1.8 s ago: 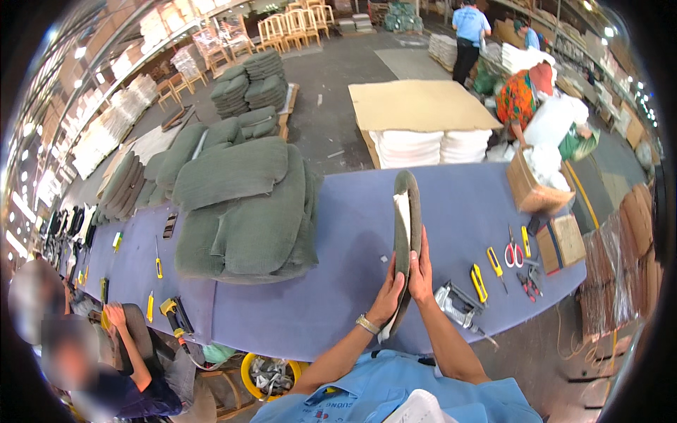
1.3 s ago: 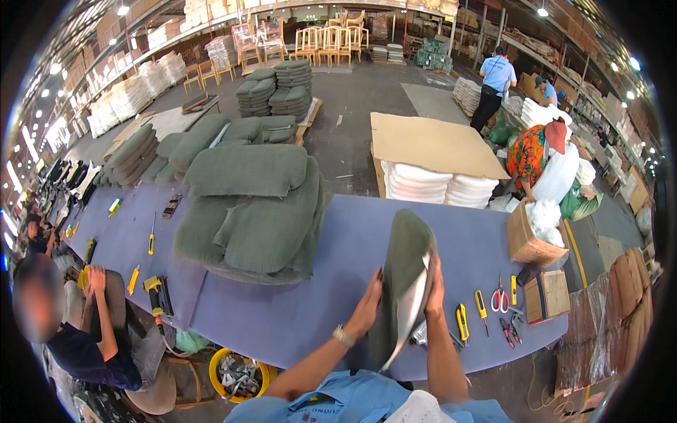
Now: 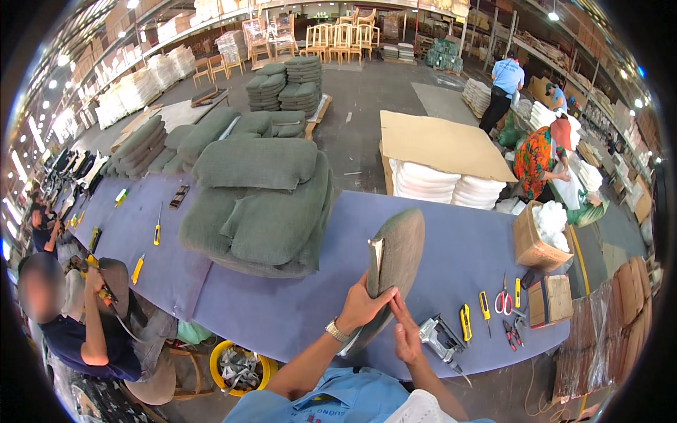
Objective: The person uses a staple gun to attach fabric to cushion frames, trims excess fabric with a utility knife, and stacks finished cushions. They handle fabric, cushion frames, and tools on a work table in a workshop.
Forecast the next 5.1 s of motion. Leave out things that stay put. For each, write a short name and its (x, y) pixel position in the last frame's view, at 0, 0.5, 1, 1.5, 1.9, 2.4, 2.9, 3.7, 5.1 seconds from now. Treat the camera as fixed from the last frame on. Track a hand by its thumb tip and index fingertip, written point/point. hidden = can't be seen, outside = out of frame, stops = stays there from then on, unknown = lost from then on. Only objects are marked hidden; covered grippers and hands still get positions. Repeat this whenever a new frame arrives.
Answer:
green fabric-covered cushion: (391, 273) (405, 293) (356, 296) (352, 305) (346, 312) (368, 305) (371, 308) (374, 307) (410, 248)
left hand: (396, 291)/(384, 267) (381, 323)/(378, 307) (334, 322)/(332, 315) (335, 336)/(328, 317) (346, 338)/(344, 332) (356, 326)/(349, 302) (352, 329)/(344, 303) (359, 327)/(345, 309) (405, 272)/(391, 236)
right hand: (399, 322)/(397, 298) (459, 244)/(439, 252) (405, 307)/(397, 293) (382, 329)/(389, 306) (370, 320)/(378, 290) (355, 314)/(358, 300) (418, 271)/(414, 276) (441, 263)/(423, 276) unknown

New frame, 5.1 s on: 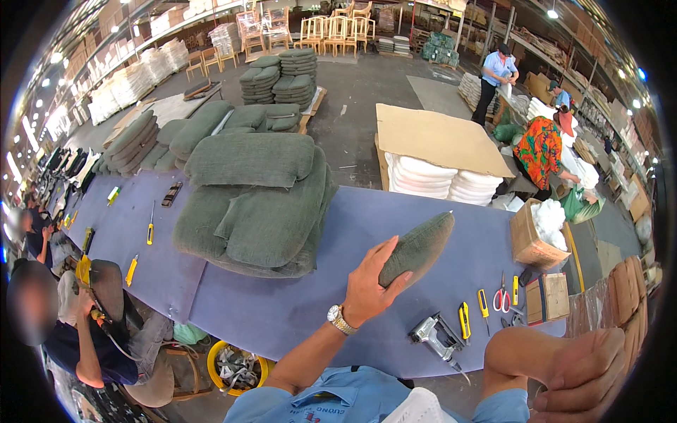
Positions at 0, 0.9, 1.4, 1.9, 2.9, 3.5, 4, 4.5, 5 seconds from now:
green fabric-covered cushion: (415, 252) (411, 252) (420, 254) (413, 252) (413, 252) (399, 256) (403, 269) (386, 295) (374, 306)
left hand: (409, 276)/(395, 239) (405, 275)/(391, 239) (402, 280)/(389, 244) (401, 283)/(387, 246) (406, 276)/(383, 237) (398, 285)/(377, 259) (384, 310)/(373, 296) (349, 327)/(343, 298) (380, 328)/(372, 299)

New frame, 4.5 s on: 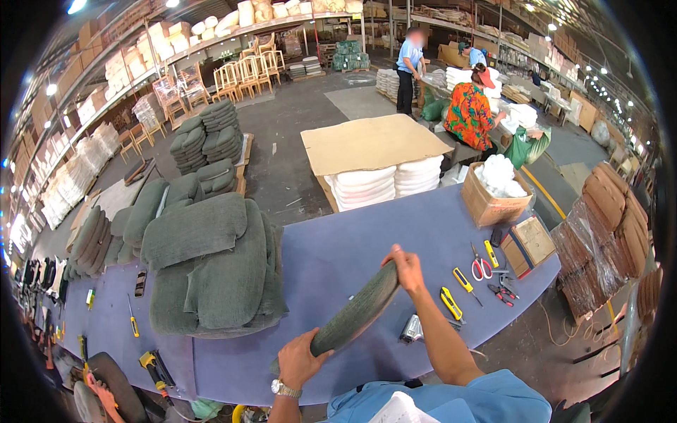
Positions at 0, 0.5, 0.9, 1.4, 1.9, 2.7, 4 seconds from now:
green fabric-covered cushion: (354, 314) (353, 325) (350, 324) (342, 329) (355, 342) (432, 362) (576, 382)
left hand: (334, 354)/(317, 331) (366, 344)/(347, 321) (350, 347)/(329, 324) (294, 356)/(290, 352) (293, 378)/(300, 374) (355, 356)/(359, 347) (586, 326)/(578, 331)
right hand: (390, 248)/(382, 267) (359, 284)/(366, 293) (363, 276)/(367, 283) (376, 272)/(377, 276) (398, 295)/(405, 286) (507, 360)/(492, 360) outside

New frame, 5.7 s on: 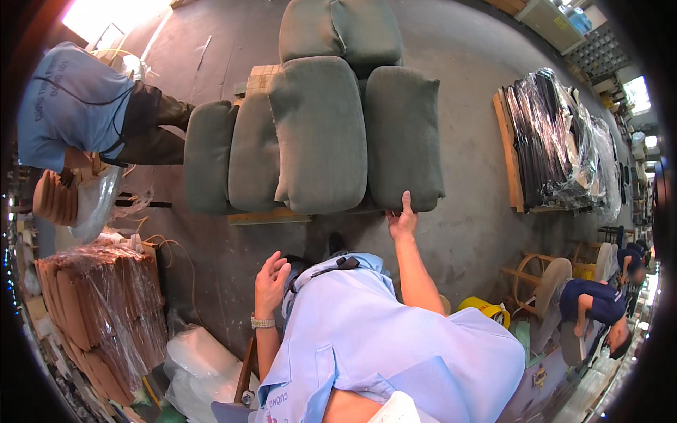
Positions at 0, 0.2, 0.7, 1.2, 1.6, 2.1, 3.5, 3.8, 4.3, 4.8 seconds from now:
left hand: (290, 266)/(281, 251) (311, 252)/(301, 235) (297, 243)/(289, 242) (304, 316)/(307, 316) (272, 343)/(277, 343) (332, 313)/(336, 308) (377, 389)/(378, 389) outside outside outside
right hand: (407, 193)/(409, 191) (409, 186)/(412, 186) (380, 215)/(378, 217) (325, 211)/(328, 210) (258, 265)/(262, 262) (226, 303)/(228, 300) (287, 315)/(286, 311) (328, 353)/(328, 350) (383, 367)/(380, 365) (383, 402)/(382, 401)

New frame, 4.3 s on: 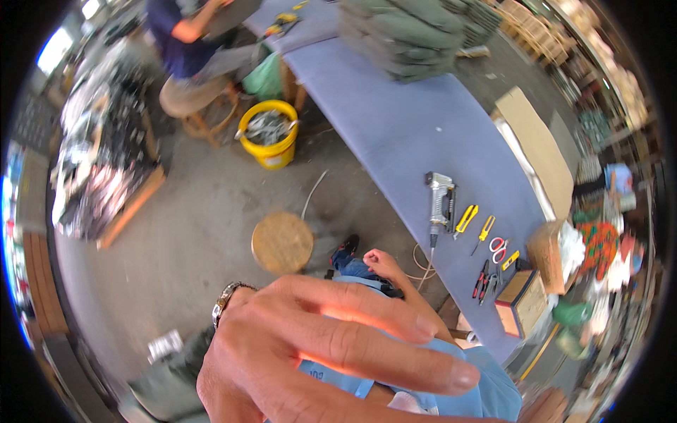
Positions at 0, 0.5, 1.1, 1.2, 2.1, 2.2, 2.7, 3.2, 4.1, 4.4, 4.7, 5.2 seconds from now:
green fabric-covered cushion: (421, 5) (421, 5) (421, 5) (421, 5) (418, 7) (417, 9) (432, 32) (424, 18) stops
green cushion with white padding showing: hidden hidden outside outside outside outside outside outside outside outside (476, 16) (456, 71)
left hand: outside (534, 79)/(602, 141) (459, 82)/(466, 78) (428, 83)/(435, 78) (356, 69)/(357, 76) (358, 75)/(358, 80) (343, 61)/(344, 67) outside outside outside outside (489, 57)/(493, 70)
right hand: (363, 260)/(365, 259) (410, 221)/(410, 217) (420, 229)/(416, 230) (428, 226)/(423, 228) (463, 22)/(462, 30) (461, 24)/(460, 33) (471, 51)/(472, 62) (444, 11)/(450, 9) (403, 16)/(411, 12) (425, 8)/(443, 7) (447, 44)/(484, 34) (418, 75)/(454, 90)

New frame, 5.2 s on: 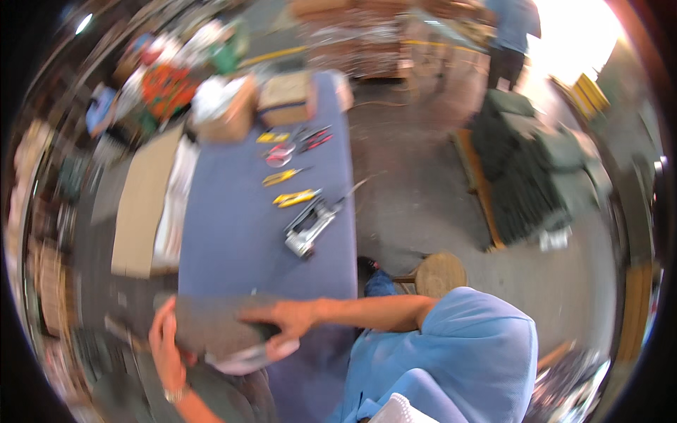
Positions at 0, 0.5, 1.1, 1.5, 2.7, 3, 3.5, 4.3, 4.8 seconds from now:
green cushion with white padding showing: (227, 330) (223, 284) (252, 242) (265, 247) (257, 338) (256, 359) (263, 340) (253, 283) (250, 239)
left hand: (178, 312)/(180, 296) (189, 284)/(170, 281) (244, 278)/(225, 291) (295, 296)/(274, 304) (271, 375)/(247, 376) (285, 368)/(257, 380) (298, 346)/(287, 377) (283, 279)/(260, 318) (302, 231)/(264, 259)
right hand: (274, 353)/(239, 313) (221, 269)/(190, 257) (242, 191)/(216, 205) (253, 191)/(246, 194) (250, 329)/(224, 299) (279, 359)/(232, 347) (324, 350)/(268, 363) (245, 298)/(241, 303) (267, 241)/(268, 234)

